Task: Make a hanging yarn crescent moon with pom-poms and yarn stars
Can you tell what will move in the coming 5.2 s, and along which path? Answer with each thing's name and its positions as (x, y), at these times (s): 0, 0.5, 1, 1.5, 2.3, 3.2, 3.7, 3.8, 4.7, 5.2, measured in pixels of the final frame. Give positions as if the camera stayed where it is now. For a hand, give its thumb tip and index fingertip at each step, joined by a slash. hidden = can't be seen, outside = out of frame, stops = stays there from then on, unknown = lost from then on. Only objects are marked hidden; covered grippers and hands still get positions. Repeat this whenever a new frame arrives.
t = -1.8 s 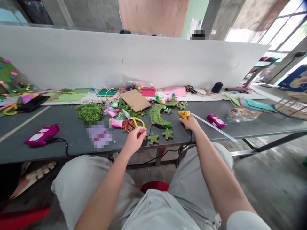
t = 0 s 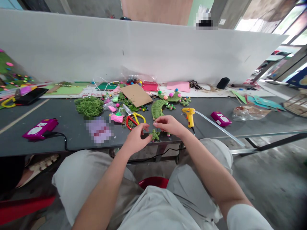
left hand: (152, 135)/(150, 128) (155, 140)/(150, 134) (157, 140)/(153, 134) (160, 141)/(155, 135) (160, 140)/(154, 132) (156, 135)/(154, 131) (157, 135)/(155, 132) (157, 135)/(155, 132) (160, 137)/(156, 131) (162, 138)/(157, 132)
right hand: (154, 125)/(155, 127) (158, 131)/(156, 126) (161, 134)/(158, 131) (164, 135)/(162, 133) (165, 131)/(161, 128) (165, 134)/(160, 133) (165, 135)/(160, 134) (165, 135)/(160, 134) (165, 123)/(163, 123) (157, 126)/(158, 125)

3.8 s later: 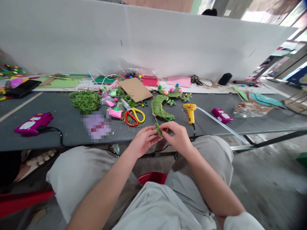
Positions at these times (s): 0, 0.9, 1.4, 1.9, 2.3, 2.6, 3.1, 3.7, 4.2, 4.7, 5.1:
left hand: (157, 131)/(155, 128) (160, 134)/(156, 127) (162, 135)/(157, 128) (161, 136)/(156, 129) (161, 136)/(156, 129) (161, 137)/(156, 129) (160, 137)/(156, 129) (160, 136)/(155, 128) (158, 133)/(153, 126) (155, 132)/(152, 125) (155, 132)/(152, 125)
right hand: (165, 132)/(160, 130) (165, 119)/(163, 119) (157, 122)/(158, 121) (158, 122)/(157, 119) (158, 120)/(158, 118) (158, 121)/(157, 118) (157, 121)/(157, 118) (160, 122)/(158, 120) (156, 132)/(154, 122) stops

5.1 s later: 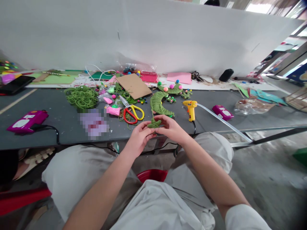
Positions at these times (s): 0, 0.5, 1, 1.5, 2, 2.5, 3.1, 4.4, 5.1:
left hand: (155, 129)/(152, 123) (158, 131)/(153, 125) (160, 133)/(155, 126) (159, 132)/(154, 126) (160, 133)/(155, 127) (160, 133)/(155, 127) (160, 133)/(155, 127) (159, 132)/(155, 126) (155, 133)/(150, 125)
right hand: (156, 130)/(154, 119) (156, 118)/(155, 114) (155, 119)/(155, 113) (159, 126)/(155, 115) (158, 128)/(154, 116) (158, 128)/(154, 116) (159, 127)/(155, 115) (161, 124)/(159, 112) (163, 114)/(166, 124)

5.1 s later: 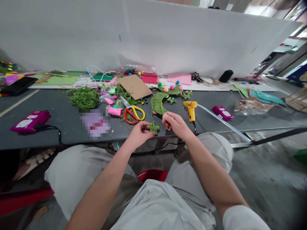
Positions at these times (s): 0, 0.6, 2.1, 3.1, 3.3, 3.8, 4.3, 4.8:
left hand: (156, 133)/(150, 125) (153, 136)/(149, 126) (155, 133)/(153, 124) (154, 131)/(150, 122) (153, 130)/(150, 121) (152, 129)/(149, 119) (151, 127)/(149, 119) (150, 123)/(149, 121)
right hand: (164, 114)/(166, 124) (162, 117)/(163, 121) (158, 123)/(156, 119) (159, 124)/(157, 118) (159, 123)/(157, 119) (158, 126)/(156, 121) stops

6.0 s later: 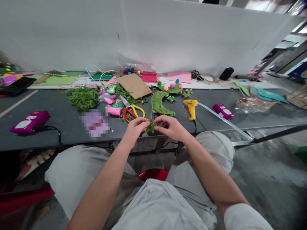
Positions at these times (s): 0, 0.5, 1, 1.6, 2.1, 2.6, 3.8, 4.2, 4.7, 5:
green yarn star: (152, 127) (152, 128) (151, 127) (154, 126) (155, 126) (155, 126) (152, 126) (153, 125) stops
left hand: (151, 122)/(149, 122) (152, 123)/(150, 123) (148, 120)/(147, 121) (103, 111)/(83, 109) (106, 112)/(85, 106) (108, 111)/(87, 101) (150, 120)/(151, 121) (144, 115)/(145, 118) (146, 116)/(145, 111) (151, 118)/(151, 117)
right hand: (156, 128)/(153, 124) (156, 128)/(153, 124) (156, 128)/(153, 124) (159, 127)/(156, 124) (160, 127)/(157, 124) (160, 127)/(158, 123) (157, 127)/(154, 124) (159, 126)/(157, 122) stops

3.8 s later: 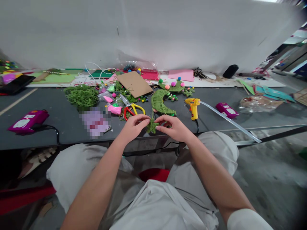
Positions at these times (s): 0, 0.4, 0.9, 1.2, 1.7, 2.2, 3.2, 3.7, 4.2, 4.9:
green yarn star: (153, 126) (154, 125) (156, 122) (155, 123) (155, 125) (155, 124) (156, 120) stops
left hand: (150, 120)/(151, 121) (145, 115)/(145, 118) (146, 116)/(146, 111) (152, 118)/(151, 117) (153, 121)/(151, 121) (152, 120)/(150, 120) (153, 124)/(151, 117) (154, 122)/(151, 118) (154, 122)/(152, 118) (149, 119)/(150, 118)
right hand: (157, 127)/(155, 124) (160, 126)/(158, 122) (161, 124)/(160, 120) (160, 125)/(158, 121) (160, 126)/(157, 123) (160, 126)/(158, 122) (161, 122)/(159, 119) stops

